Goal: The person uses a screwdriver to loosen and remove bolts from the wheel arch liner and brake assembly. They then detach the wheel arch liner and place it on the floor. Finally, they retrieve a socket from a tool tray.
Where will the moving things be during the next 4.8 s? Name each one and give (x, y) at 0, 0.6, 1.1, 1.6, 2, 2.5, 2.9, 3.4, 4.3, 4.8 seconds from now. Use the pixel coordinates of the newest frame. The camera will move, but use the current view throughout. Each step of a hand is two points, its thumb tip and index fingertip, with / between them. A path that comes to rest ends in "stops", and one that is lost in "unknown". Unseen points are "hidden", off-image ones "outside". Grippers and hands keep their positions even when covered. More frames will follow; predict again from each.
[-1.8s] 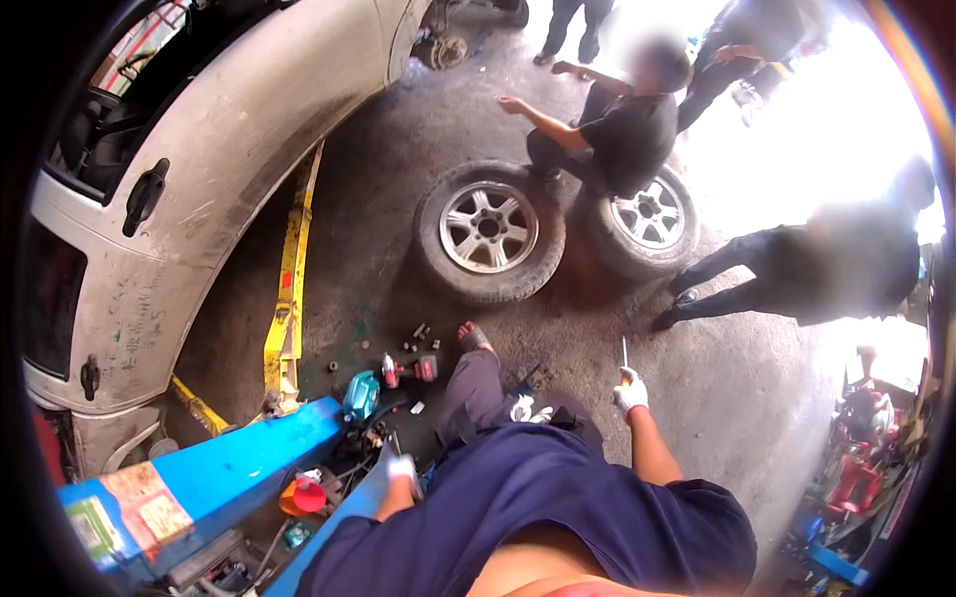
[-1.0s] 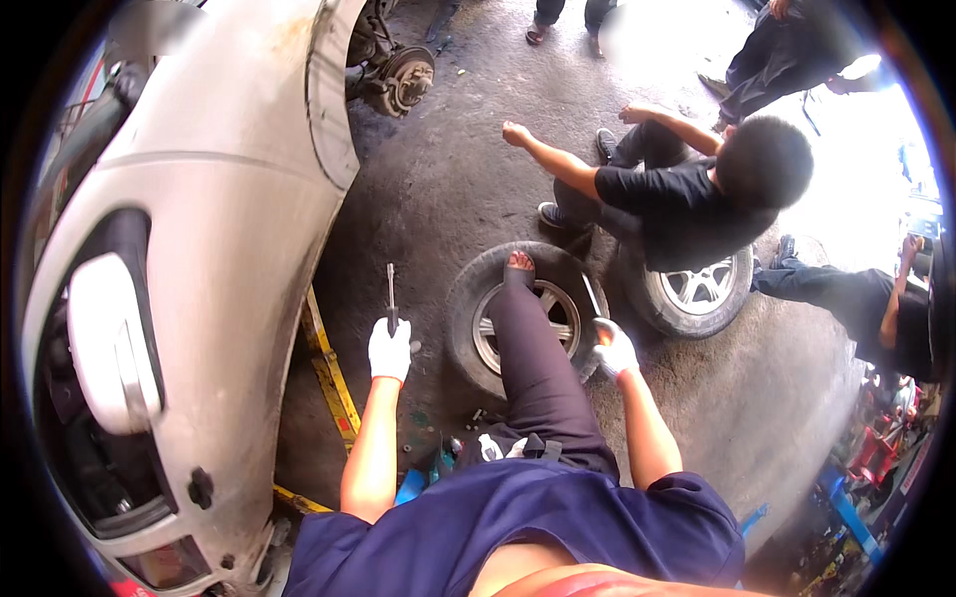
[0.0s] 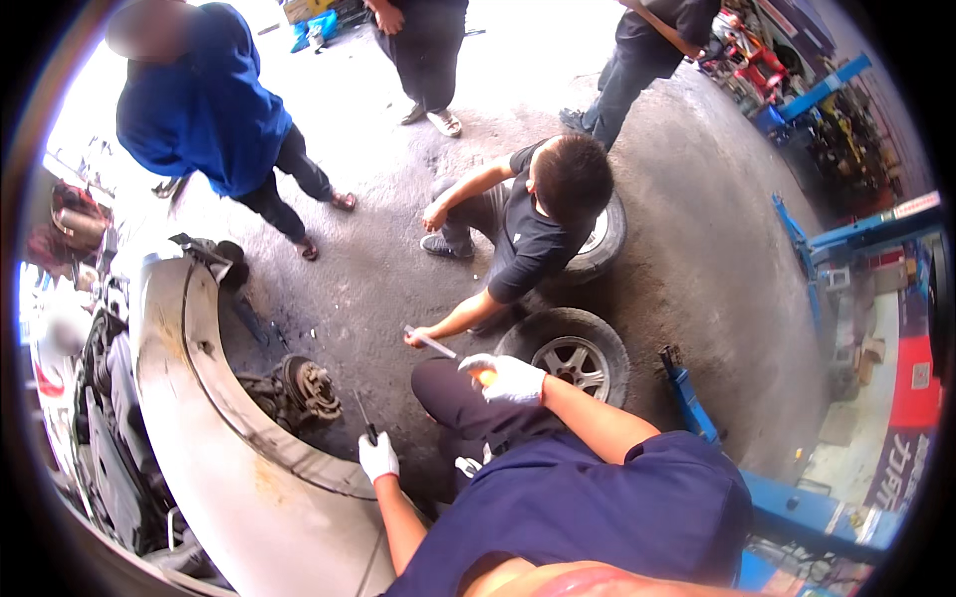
orange-handled screwdriver: (460, 361) (380, 337) (440, 281) (404, 285) (357, 312) (305, 345) (270, 367) (300, 382) (315, 402) (303, 416)
black-handled ratchet wrench: (367, 422) (326, 404) (313, 411) (315, 392) (332, 391) (333, 375) (333, 365) (353, 375) (360, 363) (367, 366)
left hand: (381, 435)/(374, 440) (331, 403)/(330, 404) (314, 403)/(314, 407) (301, 399)/(279, 393) (316, 406)/(308, 398) (285, 369)/(293, 372) (314, 354)/(318, 364) (339, 366)/(339, 368) (358, 348)/(359, 350) (363, 372)/(367, 374)
right hand: (480, 393)/(461, 372) (405, 367)/(380, 346) (445, 311)/(438, 282) (402, 303)/(400, 282) (330, 301)/(327, 296) (274, 341)/(273, 351) (257, 351)/(265, 362) (290, 371)/(294, 374) (295, 386)/(301, 394) (284, 396)/(289, 408)

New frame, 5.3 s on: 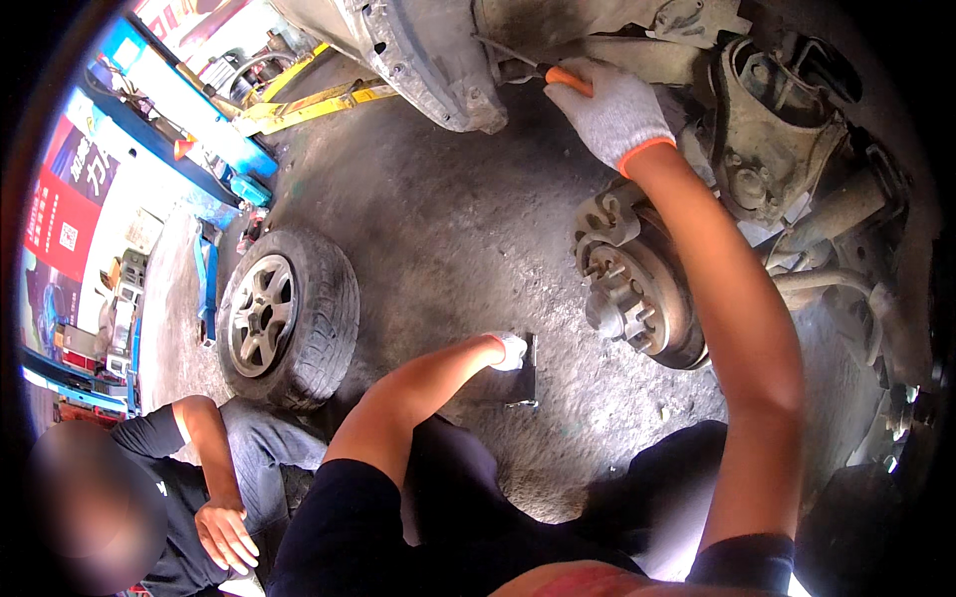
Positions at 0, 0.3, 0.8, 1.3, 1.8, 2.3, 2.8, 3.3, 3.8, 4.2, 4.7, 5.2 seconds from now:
orange-handled screwdriver: (538, 69) (532, 69) (519, 85) (529, 73) (547, 375) (569, 382) (569, 382) hidden hidden hidden hidden hidden
left hand: (518, 366)/(513, 360) (512, 367)/(507, 361) (518, 364)/(513, 358) (535, 338)/(530, 332) (498, 354)/(487, 353) (508, 353)/(501, 348) (513, 326)/(508, 326) outside unknown
right hand: (554, 84)/(566, 69) (542, 88)/(560, 70) (534, 114)/(544, 101) (543, 91)/(558, 88) (533, 410)/(546, 407) (534, 440)/(531, 435) (560, 435)/(555, 434) (453, 489)/(449, 490) (403, 540)/(395, 542) outside outside outside

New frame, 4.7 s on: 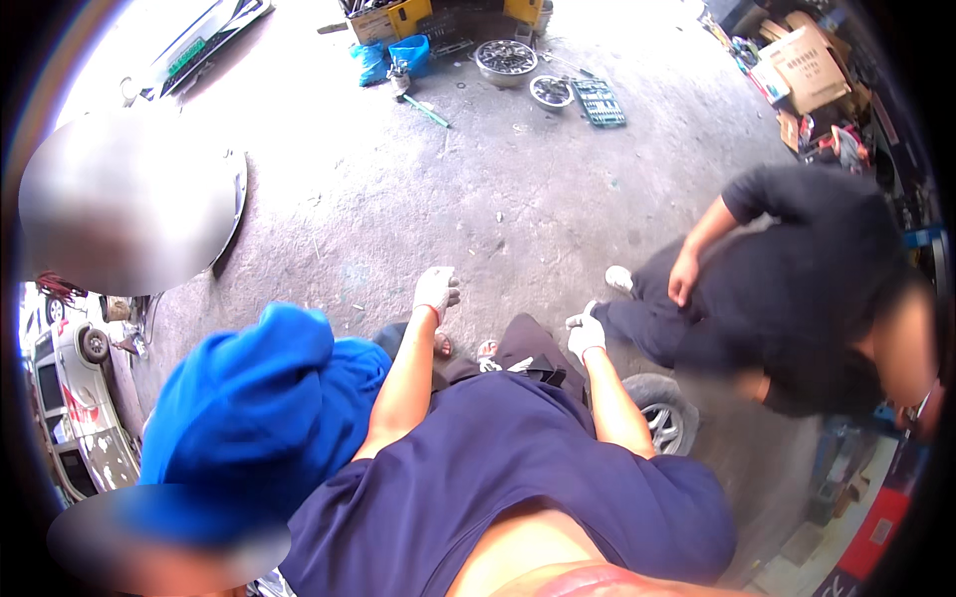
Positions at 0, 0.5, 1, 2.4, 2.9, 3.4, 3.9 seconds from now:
left hand: (450, 268)/(451, 270) (378, 286)/(383, 296) (357, 101)/(360, 104) (457, 69)/(454, 69) (454, 68)/(452, 68) stops
right hand: (575, 328)/(568, 319) (561, 221)/(558, 222) (544, 93)/(545, 95) (457, 49)/(453, 46) stops

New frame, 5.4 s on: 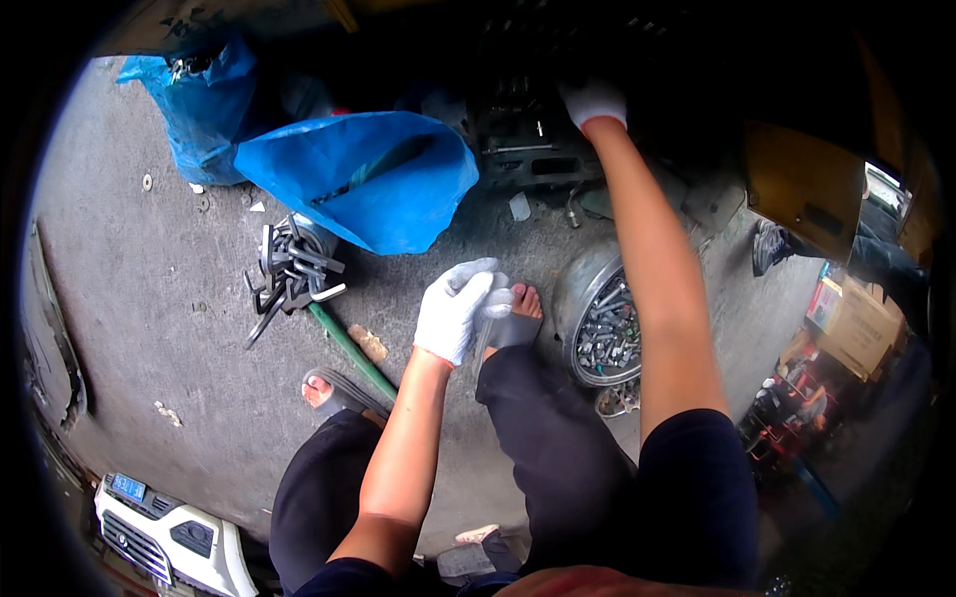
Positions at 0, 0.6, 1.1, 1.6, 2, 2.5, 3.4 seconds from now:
small metal socket: hidden (477, 295) (463, 308) hidden hidden hidden hidden
shiny chrome socket: hidden hidden hidden hidden hidden (541, 284) (448, 391)
left hand: (484, 274)/(490, 264) (460, 302)/(464, 289) (445, 321)/(449, 307) (422, 447)/(429, 435) (458, 422)/(462, 412) (464, 415)/(463, 398) (442, 427)/(445, 405)
right hand: (559, 76)/(577, 69) (561, 79)/(581, 65) (565, 94)/(555, 97) (522, 138)/(538, 126) (482, 101)/(492, 86) (551, 297)/(588, 208) (461, 401)/(483, 307)

